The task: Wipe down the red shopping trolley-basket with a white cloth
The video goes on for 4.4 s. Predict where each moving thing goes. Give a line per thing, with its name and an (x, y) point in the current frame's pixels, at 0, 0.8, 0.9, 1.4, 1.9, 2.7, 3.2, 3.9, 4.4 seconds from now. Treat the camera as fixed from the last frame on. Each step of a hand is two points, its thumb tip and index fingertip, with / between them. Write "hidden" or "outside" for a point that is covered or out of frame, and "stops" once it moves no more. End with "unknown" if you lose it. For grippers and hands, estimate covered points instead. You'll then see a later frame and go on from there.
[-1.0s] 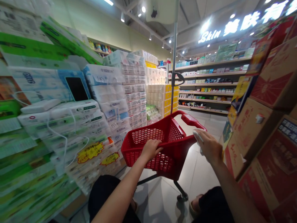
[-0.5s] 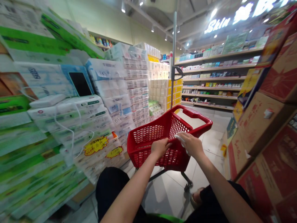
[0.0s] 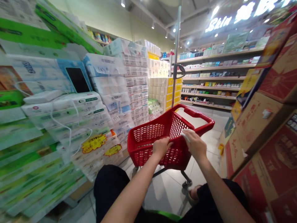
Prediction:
white cloth: (184, 134) (176, 143) (177, 144) (178, 143) (196, 141) (174, 141) (172, 143) (181, 142) (201, 136)
left hand: (173, 143)/(168, 142) (175, 144)/(172, 142) (175, 144)/(171, 142) (175, 144)/(173, 142) (177, 146)/(173, 143) (165, 147)/(162, 146) stops
right hand: (184, 137)/(181, 132) (176, 146)/(172, 139) (178, 144)/(174, 138) (180, 143)/(175, 137) (195, 136)/(192, 130) (177, 144)/(172, 137) (175, 145)/(169, 137) (182, 142)/(177, 133) (202, 130)/(199, 123)

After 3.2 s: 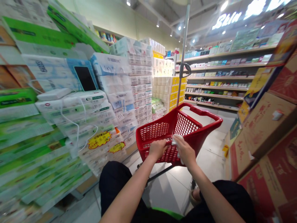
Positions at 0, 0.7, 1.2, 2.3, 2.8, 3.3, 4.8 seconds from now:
white cloth: (176, 142) (185, 141) (206, 137) (192, 138) (188, 142) (203, 135) (193, 143)
right hand: (179, 145)/(173, 137) (186, 142)/(181, 133) (207, 131)/(205, 123) (194, 139)/(199, 130) (191, 140)/(199, 132) (210, 133)/(215, 124) (201, 138)/(205, 134)

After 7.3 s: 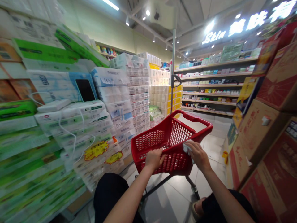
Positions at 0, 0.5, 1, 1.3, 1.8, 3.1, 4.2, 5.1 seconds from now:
white cloth: (187, 149) (195, 149) (170, 160) (180, 156) (193, 139) (184, 148) (169, 155) (164, 158)
left hand: (165, 155)/(161, 154) (166, 156)/(164, 154) (163, 156)/(162, 153) (165, 156)/(163, 154) (166, 156)/(163, 154) (166, 156)/(164, 154) (167, 155)/(169, 147) (161, 153)/(163, 149)
right hand: (188, 150)/(184, 144) (197, 147)/(195, 140) (172, 157)/(169, 151) (182, 153)/(178, 148) (196, 139)/(195, 133) (190, 150)/(183, 141) (188, 144)/(185, 134) (183, 140)/(183, 142)

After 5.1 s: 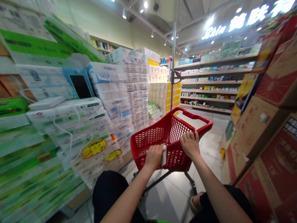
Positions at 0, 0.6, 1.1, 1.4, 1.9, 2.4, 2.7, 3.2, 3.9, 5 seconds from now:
white cloth: (163, 155) (155, 155) (153, 159) (141, 161) (165, 152) (143, 162) (146, 159) (158, 156) (150, 161) (156, 163)
left hand: (160, 150)/(163, 146) (162, 149)/(162, 145) (153, 156)/(157, 147) (142, 159)/(144, 153) (173, 146)/(173, 141) (144, 159)/(147, 152) (151, 154)/(152, 150) (164, 152)/(164, 146) (152, 156)/(152, 151) (167, 163)/(165, 158)
right hand: (182, 137)/(182, 139) (181, 137)/(182, 138) (182, 138)/(182, 139) (182, 138)/(182, 139) (181, 138)/(182, 138) (182, 138)/(182, 139) (182, 138)/(182, 139) (182, 139)/(182, 139) (168, 146)/(166, 144) (173, 148)/(171, 150)

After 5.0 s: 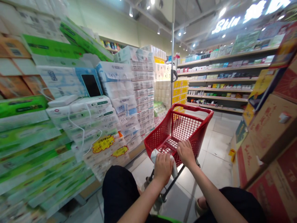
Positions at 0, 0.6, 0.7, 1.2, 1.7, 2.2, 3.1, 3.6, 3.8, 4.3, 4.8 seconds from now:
red shopping trolley-basket: (176, 138) (177, 139) (177, 139) (176, 140) (176, 140) (174, 139) (177, 141) (174, 141) (172, 139) (166, 138) (168, 138)
white cloth: (162, 161) (157, 161) (164, 166) (158, 163) (165, 167) (171, 169) (165, 164) (159, 159) (156, 155) (156, 162) (152, 157)
left hand: (173, 161)/(172, 157) (165, 160)/(165, 157) (173, 165)/(172, 161) (164, 167)/(165, 161) (175, 168)/(174, 166) (185, 169)/(182, 162) (174, 165)/(173, 160) (162, 162)/(164, 156) (162, 157)/(163, 154) (169, 166)/(169, 160) (163, 159)/(163, 155)
right hand: (179, 147)/(178, 149) (183, 148)/(181, 150) (183, 147)/(181, 150) (185, 150)/(183, 153) (185, 149)/(182, 151) (179, 151)/(177, 156) (178, 157)/(180, 162) (186, 161)/(187, 160) (183, 164)/(184, 159) (175, 164)/(173, 158) (176, 162)/(174, 157)

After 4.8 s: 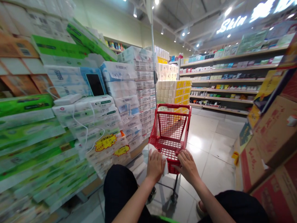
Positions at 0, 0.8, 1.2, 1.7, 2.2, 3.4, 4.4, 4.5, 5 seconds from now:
white cloth: (154, 157) (150, 153) (163, 159) (154, 153) (166, 157) (162, 142) (167, 150) (172, 155) (175, 155)
left hand: (165, 159)/(164, 156) (157, 158)/(158, 153) (177, 166)/(178, 158) (158, 158)/(160, 153) (175, 166)/(177, 159) (163, 146)/(168, 143) (170, 159)/(175, 153) (175, 166)/(181, 159) (180, 166)/(185, 159)
right hand: (177, 163)/(176, 158) (176, 162)/(176, 157) (180, 162)/(176, 157) (180, 161)/(181, 159) (178, 166)/(178, 162) (191, 162)/(191, 166) (190, 158)/(191, 161) (191, 158)/(192, 161) (182, 161)/(181, 157)

